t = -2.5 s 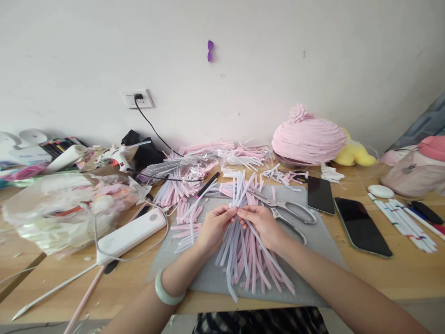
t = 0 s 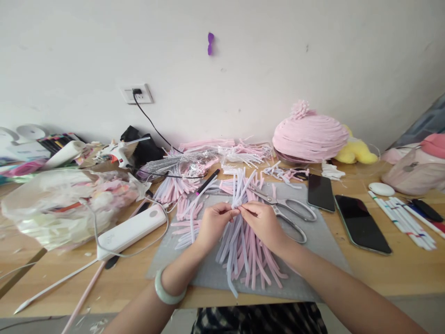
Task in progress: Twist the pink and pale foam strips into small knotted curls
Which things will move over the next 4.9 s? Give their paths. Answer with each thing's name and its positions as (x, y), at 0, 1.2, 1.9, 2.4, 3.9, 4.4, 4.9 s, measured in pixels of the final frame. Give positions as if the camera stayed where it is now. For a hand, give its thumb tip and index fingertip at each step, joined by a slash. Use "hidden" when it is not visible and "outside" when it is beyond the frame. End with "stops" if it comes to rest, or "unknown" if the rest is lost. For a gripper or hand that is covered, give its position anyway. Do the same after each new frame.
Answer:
small knotted pale strip curl: (236, 208) (238, 204) (238, 212) (242, 218) (241, 215) (237, 207) (237, 209)
left hand: (239, 210)/(234, 218) (240, 210)/(238, 211) (239, 217)/(233, 222) (245, 217)/(246, 210) (243, 219)/(245, 212) (235, 207)/(235, 203) (235, 206)/(234, 203)
right hand: (241, 208)/(237, 219) (241, 206)/(241, 212) (239, 214)/(247, 222) (244, 224)/(257, 228) (240, 214)/(244, 223) (238, 212)/(231, 214) (240, 212)/(238, 223)

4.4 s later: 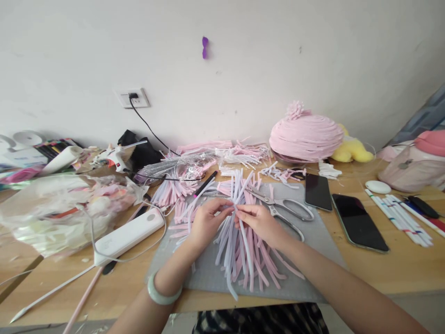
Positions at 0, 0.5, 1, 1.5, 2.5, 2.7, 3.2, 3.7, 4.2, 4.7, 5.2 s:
right hand: (234, 213)/(228, 216) (236, 213)/(236, 224) (244, 219)/(238, 224) (242, 217)/(242, 222) (239, 217)/(240, 227) (236, 220)/(240, 230) (247, 208)/(239, 209) (240, 204)/(238, 207) (235, 210)/(232, 210) (238, 205)/(238, 210) (237, 208)/(237, 213)

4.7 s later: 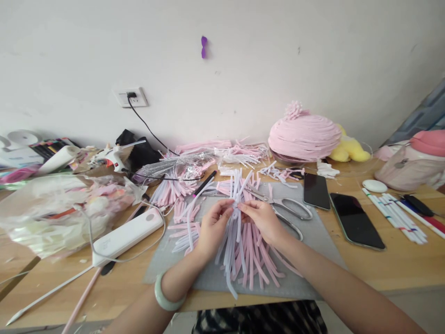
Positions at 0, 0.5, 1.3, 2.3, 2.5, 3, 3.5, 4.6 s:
small knotted pale strip curl: (235, 208) (235, 209) (233, 220) (234, 215) (229, 209) (229, 211) (233, 204) (235, 210)
left hand: (232, 209)/(233, 201) (236, 214)/(233, 206) (232, 206)/(232, 213) (240, 211)/(237, 212) (233, 205)/(229, 204) (230, 204)/(227, 208) (234, 206)/(233, 214) (237, 211)/(239, 216)
right hand: (237, 205)/(237, 210) (236, 207)/(237, 213) (233, 213)/(235, 221) (236, 206)/(235, 211) (234, 210)/(232, 213) (230, 218)/(233, 221) (236, 209)/(235, 213) (237, 209)/(236, 211)

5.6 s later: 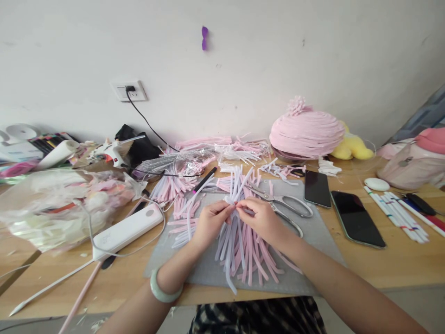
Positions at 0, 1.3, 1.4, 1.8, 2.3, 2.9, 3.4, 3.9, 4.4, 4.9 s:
small knotted pale strip curl: (234, 203) (236, 205) (236, 205) (237, 205) (237, 206) (235, 224) (236, 224) (234, 202) (238, 201) (234, 207)
left hand: (234, 206)/(233, 219) (235, 205)/(230, 219) (236, 207)/(233, 220) (236, 208)/(237, 216) (238, 209)/(235, 218) (238, 221)/(232, 229) (238, 223)/(233, 231) (233, 204)/(227, 201) (235, 207)/(236, 195) (232, 203)/(228, 203)
right hand: (241, 209)/(235, 210) (243, 201)/(239, 205) (243, 201)/(240, 208) (241, 199)/(239, 204) (240, 199)/(238, 203) (244, 218)/(238, 216) (242, 224)/(241, 221) (240, 206)/(239, 206) (236, 209)/(237, 199) (235, 212)/(236, 212)

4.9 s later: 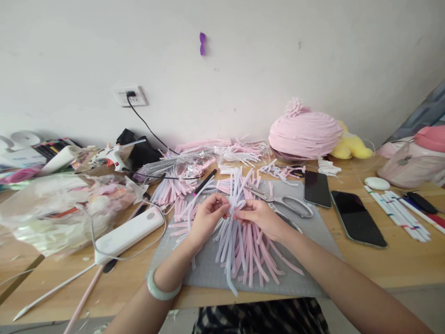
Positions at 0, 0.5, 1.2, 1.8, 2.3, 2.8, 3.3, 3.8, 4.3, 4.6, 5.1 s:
small knotted pale strip curl: (233, 209) (234, 201) (241, 193) (247, 190) (252, 188) (238, 203) (239, 204) (246, 187) (248, 184) (246, 185) (232, 207)
pale lavender strip: (195, 196) (195, 196) (195, 196) (195, 196) (195, 196) (195, 196) (195, 196) (200, 192) (201, 165) (207, 169) (248, 191)
left hand: (231, 205)/(227, 205) (227, 204)/(223, 204) (221, 201)/(220, 195) (219, 197)/(217, 201) (221, 203)/(220, 207) (230, 203)/(224, 219) (226, 204)/(219, 217) (194, 207)/(194, 209) (197, 188)/(199, 190) (206, 189)/(206, 195) (229, 200)/(232, 210)
right hand: (234, 214)/(235, 214) (233, 208)/(234, 206) (255, 184)/(256, 189) (275, 178)/(283, 188) (286, 173)/(284, 175) (242, 202)/(248, 208) (247, 202)/(253, 208) (256, 192)/(248, 191) (253, 187)/(248, 184) (251, 189)/(245, 193) (235, 209)/(235, 220)

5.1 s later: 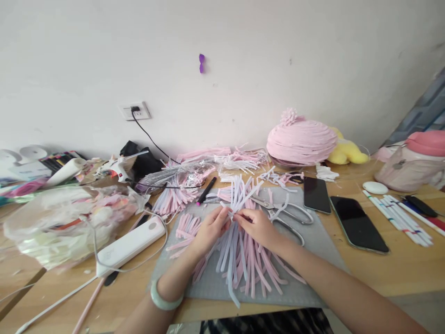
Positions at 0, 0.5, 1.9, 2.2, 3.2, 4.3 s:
small knotted pale strip curl: (232, 214) (244, 235) (241, 222) (234, 214) (242, 233) (242, 228)
pale lavender strip: (247, 199) (275, 246) (266, 233) (268, 235) (276, 240) (264, 225)
left hand: (229, 208)/(233, 217) (247, 242)/(234, 249) (239, 228)/(241, 233) (223, 215)/(230, 208) (245, 238)/(243, 240) (235, 229)/(242, 228)
right hand: (235, 216)/(235, 227) (246, 231)/(256, 237) (248, 220)/(249, 226) (243, 222)/(234, 219) (249, 210)/(255, 216) (248, 213)/(255, 221)

